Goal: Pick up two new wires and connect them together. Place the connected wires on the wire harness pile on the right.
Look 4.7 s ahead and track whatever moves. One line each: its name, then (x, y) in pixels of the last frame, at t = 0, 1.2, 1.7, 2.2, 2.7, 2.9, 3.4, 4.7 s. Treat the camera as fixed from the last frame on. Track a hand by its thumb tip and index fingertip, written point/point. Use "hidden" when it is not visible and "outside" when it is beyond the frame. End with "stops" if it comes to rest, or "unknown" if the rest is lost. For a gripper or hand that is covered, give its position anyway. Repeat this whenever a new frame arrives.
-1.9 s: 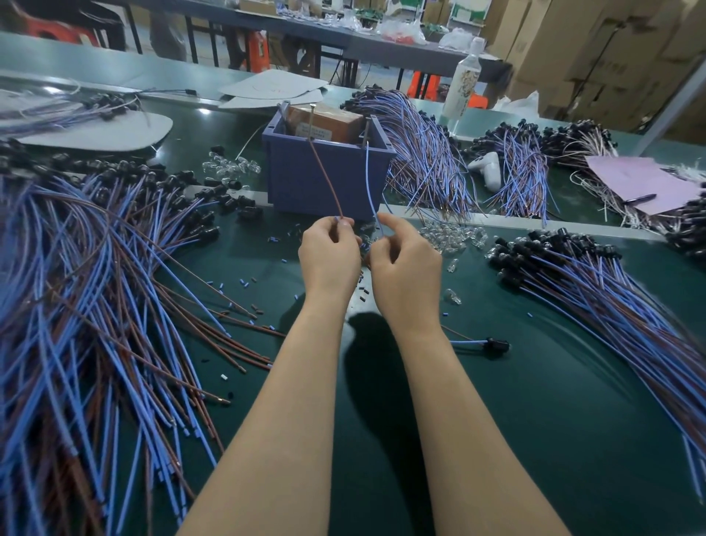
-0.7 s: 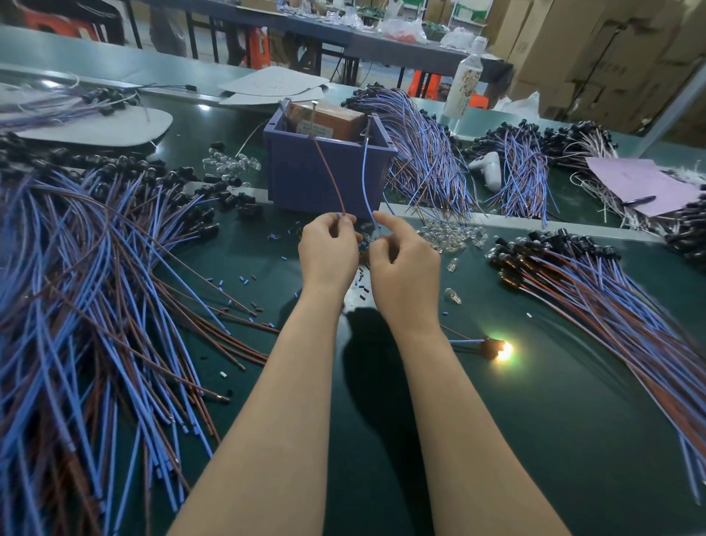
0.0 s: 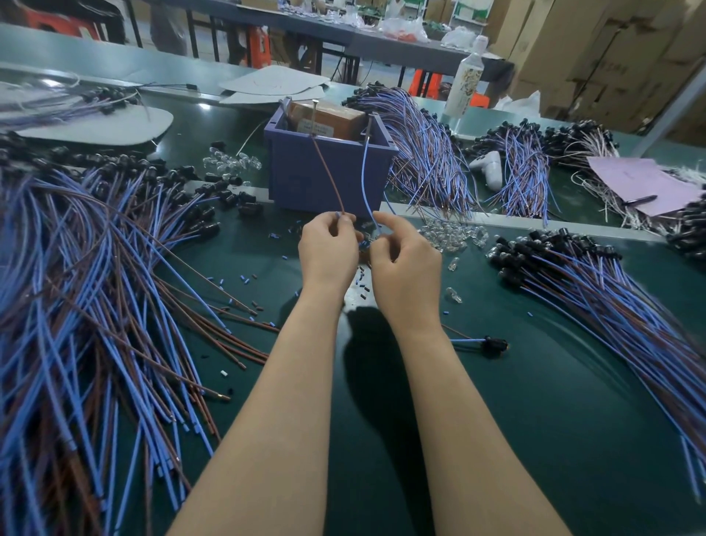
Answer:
blue and brown wire pair with black socket: (370, 234) (396, 274) (686, 224) (660, 303) hidden hidden hidden hidden
left hand: (340, 215)/(356, 218) (393, 181)/(408, 193) (624, 205)/(633, 233) (624, 297)/(608, 290) (449, 178)/(468, 172) (274, 171)/(278, 151) (162, 171)/(153, 146) (374, 222)/(362, 201)
right hand: (383, 235)/(374, 209) (383, 232)/(374, 239) outside (678, 337)/(654, 318) (465, 240)/(457, 233) (289, 241)/(284, 247) (203, 247)/(204, 264) (403, 234)/(389, 242)

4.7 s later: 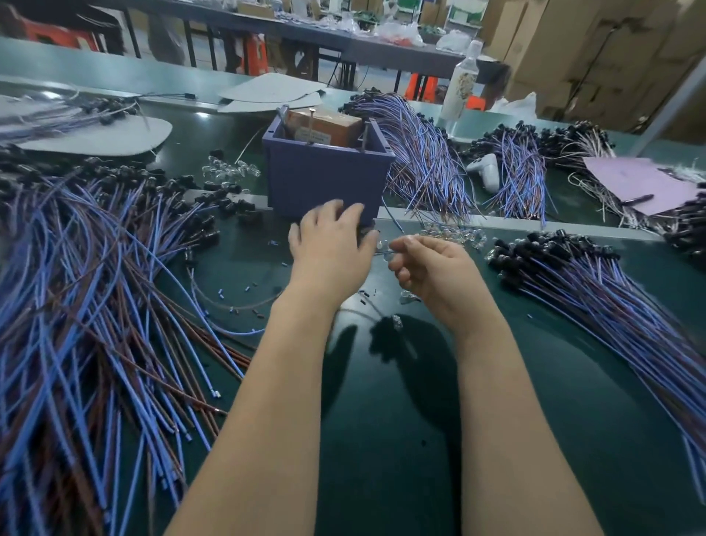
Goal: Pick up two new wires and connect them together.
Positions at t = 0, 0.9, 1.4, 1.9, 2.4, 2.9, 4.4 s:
blue and brown wire pair with black socket: (259, 329) (383, 241) (386, 240) (390, 238) (365, 284) (367, 282) (358, 261)
left hand: (372, 228)/(360, 207) (369, 241)/(381, 261) unknown
right hand: (401, 239)/(387, 247) (441, 234)/(429, 249) (362, 205)/(326, 204) (407, 254)/(405, 284) (355, 251)/(352, 266) (391, 251)/(388, 225) (367, 257)/(358, 234)

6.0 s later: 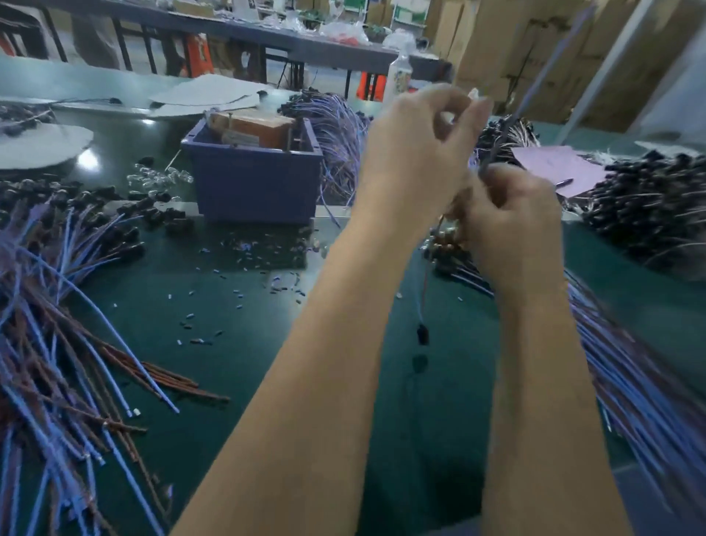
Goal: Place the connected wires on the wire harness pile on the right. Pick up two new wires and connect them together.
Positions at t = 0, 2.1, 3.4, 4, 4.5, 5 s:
blue and brown wire pair with black socket: hidden hidden (250, 305) (259, 290) (311, 214) (333, 212)
left hand: (481, 91)/(473, 116) (149, 156)/(165, 145) (231, 203)/(245, 227) (255, 202)/(273, 226) (301, 211)/(314, 237) (319, 232)/(342, 220)
right hand: (458, 164)/(444, 193) (152, 257)/(150, 270) (338, 208)/(337, 204) (250, 301)/(255, 302) (323, 206)/(319, 203) (337, 164)/(311, 184)

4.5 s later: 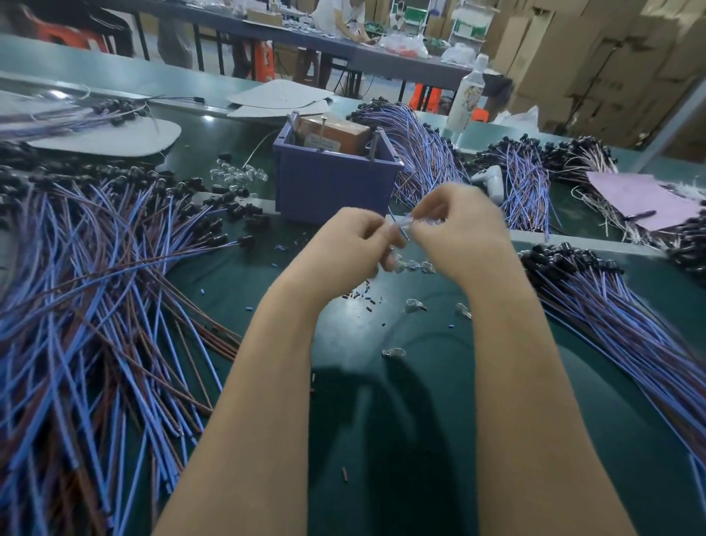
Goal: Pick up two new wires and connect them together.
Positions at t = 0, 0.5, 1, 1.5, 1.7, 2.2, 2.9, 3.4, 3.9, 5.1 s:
blue and brown wire pair with black socket: (402, 223) (429, 224) (390, 285) (405, 308) (412, 312) (424, 308) (427, 308) (430, 310) (434, 307) (381, 286)
left hand: (392, 220)/(402, 247) (408, 242)/(433, 233) (284, 219)/(313, 218) (286, 220)/(315, 214) (299, 221)/(312, 213) (324, 226)/(337, 233) (334, 222)/(339, 251) (315, 214)/(320, 241) (364, 226)/(365, 226) (333, 227)/(341, 234)
right hand: (414, 216)/(410, 213) (441, 177)/(410, 194) (409, 277)/(407, 293) (357, 245)/(358, 275) (364, 248)/(364, 277) (385, 240)/(379, 263) (382, 249)/(373, 260) (389, 248)/(378, 260) (398, 236)/(381, 235) (409, 245)/(402, 245)

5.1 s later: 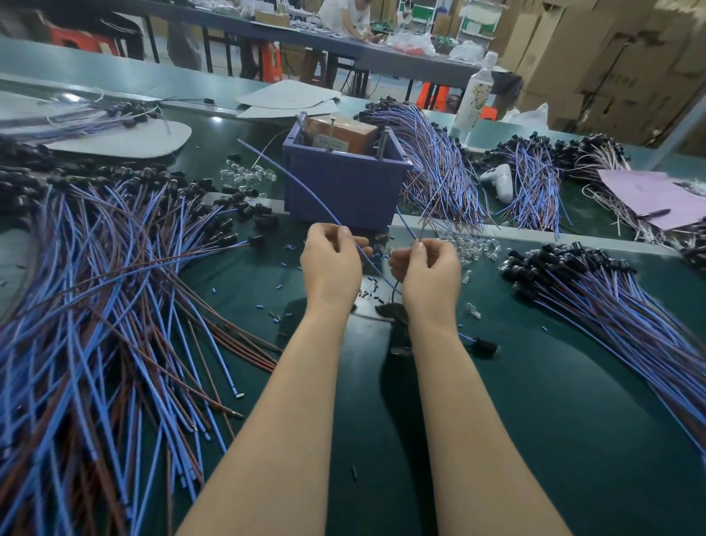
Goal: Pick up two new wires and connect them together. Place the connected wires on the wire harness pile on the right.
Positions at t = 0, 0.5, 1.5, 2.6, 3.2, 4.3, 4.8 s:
blue and brown wire pair with black socket: (389, 285) (375, 287) (375, 285) (375, 286) (444, 229) (693, 326) hidden
left hand: (341, 227)/(349, 234) (354, 237)/(360, 234) (359, 242)/(367, 238) (361, 243)/(363, 244) (466, 165)/(478, 180) (647, 288)/(665, 296) (579, 250)/(590, 272)
right hand: (417, 245)/(410, 245) (392, 256)/(385, 239) (387, 261)/(383, 255) (387, 261)/(379, 255) (434, 232)/(422, 241) outside/(697, 332) (593, 294)/(582, 285)

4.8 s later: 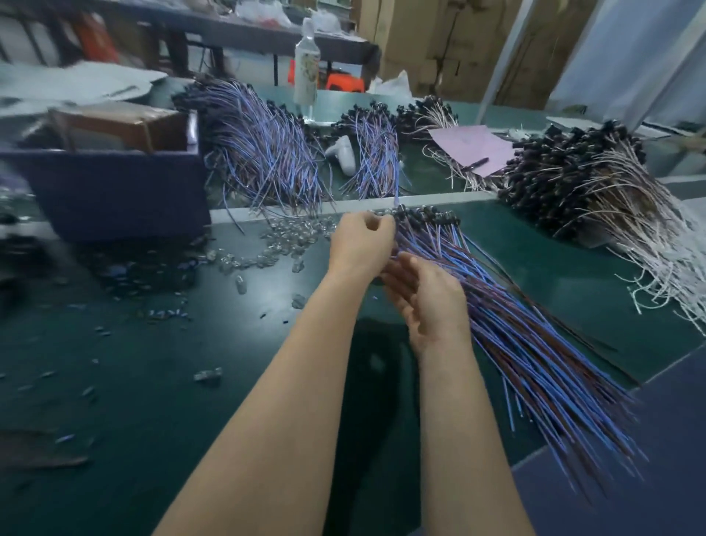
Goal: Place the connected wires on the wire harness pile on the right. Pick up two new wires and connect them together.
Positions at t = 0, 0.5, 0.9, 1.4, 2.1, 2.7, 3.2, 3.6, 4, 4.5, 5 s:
blue and brown wire pair with black socket: hidden hidden hidden (167, 217) (227, 295) (236, 296) (228, 289) (229, 284) (227, 286) (272, 281) (209, 284)
left hand: (387, 220)/(397, 241) outside outside (91, 180)/(116, 190) (111, 249)/(143, 246) (126, 235)/(151, 232) (72, 242)/(96, 244) (81, 247)/(118, 258) (64, 256)/(100, 260) (47, 268)/(56, 246) (147, 232)/(169, 241)
right hand: (405, 260)/(392, 255) (36, 301)/(17, 304) outside (222, 247)/(204, 271) (228, 235)/(255, 217) (211, 274)/(198, 277) (190, 268)/(191, 284) (203, 261)/(201, 279) (191, 263)/(192, 282) (233, 238)/(219, 250) (179, 265)/(176, 265)

